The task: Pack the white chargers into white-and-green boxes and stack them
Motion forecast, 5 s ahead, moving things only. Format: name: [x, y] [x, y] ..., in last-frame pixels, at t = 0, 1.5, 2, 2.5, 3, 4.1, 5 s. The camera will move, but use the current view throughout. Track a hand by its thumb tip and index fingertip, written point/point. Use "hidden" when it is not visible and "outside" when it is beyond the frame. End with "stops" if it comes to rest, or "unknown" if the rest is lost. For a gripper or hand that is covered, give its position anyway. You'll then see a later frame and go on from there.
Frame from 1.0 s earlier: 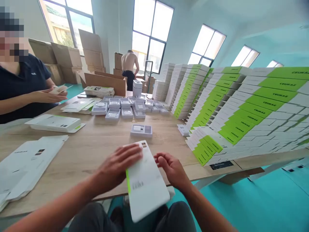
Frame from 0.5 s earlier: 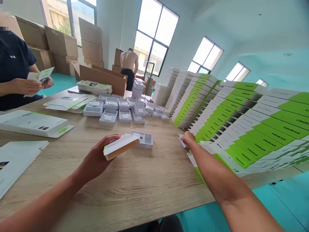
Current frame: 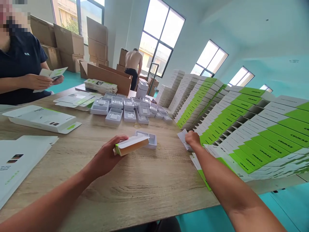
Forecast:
white-and-green charger box: [132, 144] [113, 127] [125, 140] [125, 142] [120, 147] [145, 172] outside
plastic tray with white charger: [148, 139] [148, 139] [148, 139] [148, 139] [142, 150] [146, 167] hidden
white instruction card: [183, 137] [136, 145] [138, 152] [142, 139] hidden hidden hidden
left hand: [127, 151]/[128, 140] [117, 135]/[112, 127] [119, 147]/[121, 135] [117, 149]/[122, 136] [121, 151]/[122, 134] [137, 176]/[140, 162] [140, 230]/[151, 230]
right hand: [183, 133]/[186, 132] [136, 150]/[144, 137] [146, 160]/[136, 155] [147, 145]/[144, 134] [143, 159]/[143, 142] [150, 215]/[188, 170] [177, 228]/[177, 226]

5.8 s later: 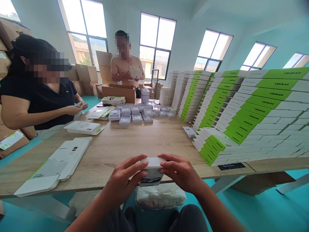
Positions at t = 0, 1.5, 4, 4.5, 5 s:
white-and-green charger box: [152, 171] [215, 131] stops
white-and-green charger box: [84, 128] [84, 128] [130, 138] stops
white instruction card: [189, 131] [189, 131] [151, 134] hidden hidden
left hand: [142, 170]/[150, 164] [126, 181]/[132, 177] [130, 144]/[132, 128] [128, 142]/[130, 126] [130, 139]/[127, 124]
right hand: [162, 171]/[158, 168] [174, 162]/[169, 157] [154, 131]/[154, 132] [147, 122]/[146, 124] [144, 114]/[150, 108]

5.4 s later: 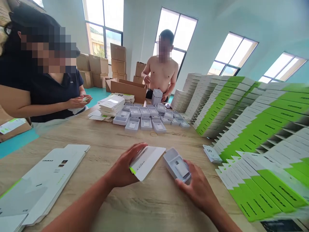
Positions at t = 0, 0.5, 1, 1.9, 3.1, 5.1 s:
white-and-green charger box: [147, 162] [153, 177] [151, 170] outside outside [294, 171]
plastic tray with white charger: [177, 165] [149, 198] [181, 195] [179, 207] hidden hidden
left hand: [143, 172]/[147, 145] [145, 184]/[153, 156] [140, 174]/[152, 152] outside/[157, 192] outside [209, 201]/[206, 192]
right hand: [176, 175]/[180, 158] [170, 213]/[151, 174] [195, 225]/[182, 179] outside/[202, 209] outside unknown

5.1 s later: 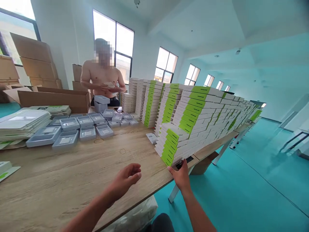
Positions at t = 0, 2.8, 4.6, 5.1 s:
short stack of white-and-green boxes: [171, 146] [141, 119] hidden hidden
left hand: [139, 172]/[140, 168] [141, 129]/[137, 124] unknown

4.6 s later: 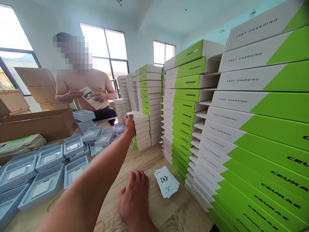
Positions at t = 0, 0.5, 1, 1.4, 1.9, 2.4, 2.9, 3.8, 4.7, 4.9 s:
right hand: [129, 188]/[128, 176] [130, 188]/[130, 175] [128, 188]/[131, 180] [129, 189]/[130, 182] outside unknown

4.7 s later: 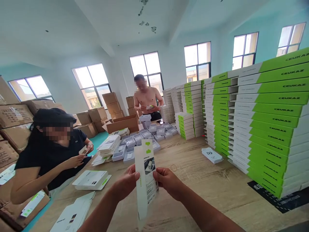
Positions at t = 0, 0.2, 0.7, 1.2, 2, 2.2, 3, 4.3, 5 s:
white-and-green charger box: [146, 179] [146, 175] [153, 177] [154, 186] [146, 198] [147, 201] [145, 199] [143, 201] [151, 196]
left hand: [142, 173]/[151, 166] [148, 185]/[146, 158] [143, 191]/[153, 172] [148, 189]/[153, 174] [134, 206]/[140, 211] [133, 213]/[147, 211] [135, 210]/[146, 202] [131, 216]/[132, 208] [144, 195]/[146, 184]
right hand: [153, 172]/[150, 176] [160, 161]/[151, 169] [164, 164]/[150, 168] [152, 179]/[158, 188] [153, 196]/[158, 205] [156, 195]/[158, 205] [149, 208]/[147, 207] [150, 208]/[145, 198] [167, 170]/[169, 170]

